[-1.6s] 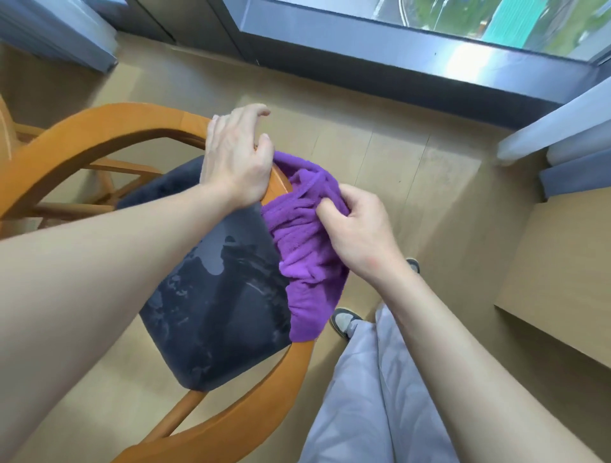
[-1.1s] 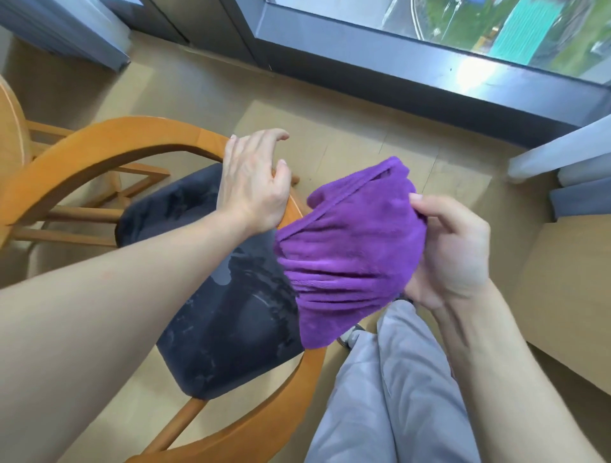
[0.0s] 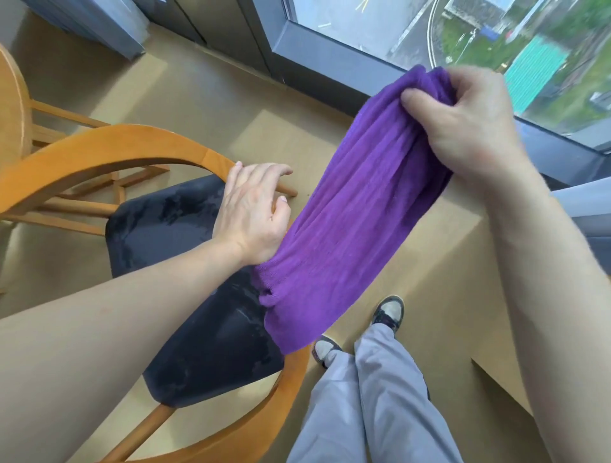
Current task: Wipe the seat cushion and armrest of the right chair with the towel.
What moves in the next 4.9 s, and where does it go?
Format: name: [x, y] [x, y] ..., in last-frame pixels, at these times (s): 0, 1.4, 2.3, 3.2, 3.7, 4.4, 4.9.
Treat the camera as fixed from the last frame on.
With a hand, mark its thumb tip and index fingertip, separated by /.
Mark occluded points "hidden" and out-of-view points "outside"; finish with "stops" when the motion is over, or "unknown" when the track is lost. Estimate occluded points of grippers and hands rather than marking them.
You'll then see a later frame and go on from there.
purple towel: [355, 208] [379, 67] [269, 199] [261, 173] [167, 138] [115, 140] [54, 159]
left hand: [280, 198]/[289, 175] [322, 133]/[339, 154] [219, 201]/[229, 187] [250, 207]/[225, 190] [260, 197]/[226, 193] [158, 149]/[131, 164] [112, 133]/[89, 167]
right hand: [411, 89]/[433, 112] outside [267, 229]/[278, 200] [288, 202]/[285, 203] [198, 163]/[180, 140] [117, 144]/[126, 139] [62, 169]/[56, 158]

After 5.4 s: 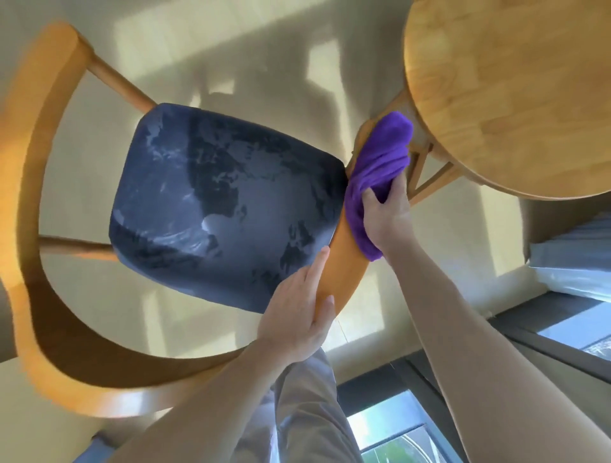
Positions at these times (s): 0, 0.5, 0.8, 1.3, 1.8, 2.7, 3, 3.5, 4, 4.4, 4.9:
purple towel: [378, 177] [289, 348] [174, 390] [23, 401] [62, 342] outside [29, 130] [55, 84] [14, 27] outside outside
left hand: [333, 287]/[327, 247] [226, 380]/[253, 333] [54, 455]/[72, 412] [1, 411]/[23, 381] [36, 330]/[16, 323] [6, 180]/outside [25, 128]/[21, 93] [52, 74]/[61, 46] [29, 15]/[13, 5] outside outside
right hand: [368, 188]/[384, 164] [259, 360]/[262, 364] [172, 392]/[177, 381] [8, 421]/[32, 421] [43, 413]/[38, 398] outside outside outside/[18, 95] [24, 59]/[46, 70] outside outside

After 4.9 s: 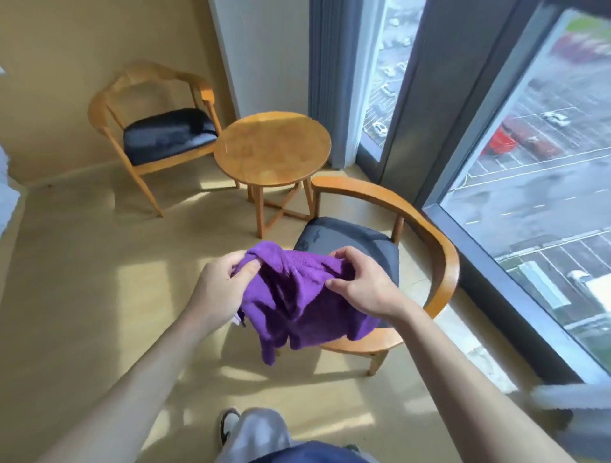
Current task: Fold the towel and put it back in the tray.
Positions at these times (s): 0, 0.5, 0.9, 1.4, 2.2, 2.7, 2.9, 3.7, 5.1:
purple towel: [298, 298] [231, 279] [199, 268] [251, 232] [237, 218] [248, 220] [253, 202] [255, 140] [246, 121]
left hand: [255, 261]/[261, 273] [219, 261]/[207, 278] [210, 228]/[239, 266] [230, 193]/[234, 199] [219, 153]/[219, 156] [184, 163]/[171, 157] [197, 136]/[198, 121] [180, 54]/[158, 38] [231, 33]/[269, 22]
right hand: [328, 280]/[330, 265] [272, 228]/[267, 232] [229, 206]/[204, 199] [297, 231]/[291, 216] [272, 222]/[277, 227] [311, 189]/[327, 168] [333, 148]/[331, 128] [373, 77]/[363, 79] [301, 123]/[297, 101]

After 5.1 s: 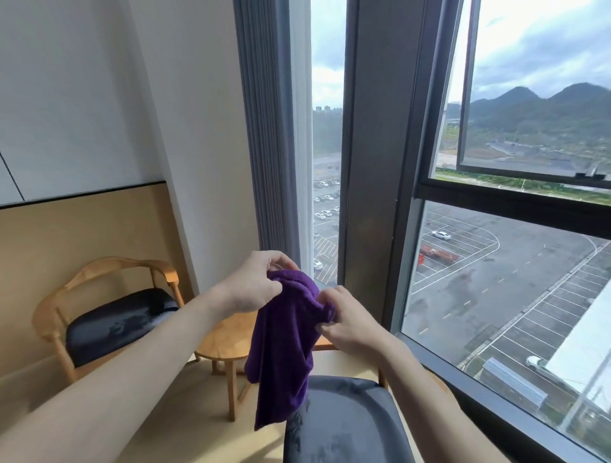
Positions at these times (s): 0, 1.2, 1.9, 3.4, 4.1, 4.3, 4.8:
purple towel: [284, 339] [360, 387] [349, 354] hidden hidden hidden outside
left hand: [272, 284]/[298, 275] [330, 331]/[346, 340] [320, 319]/[323, 305] unknown
right hand: [321, 327]/[317, 314] [371, 308]/[383, 319] [377, 323]/[379, 294] unknown

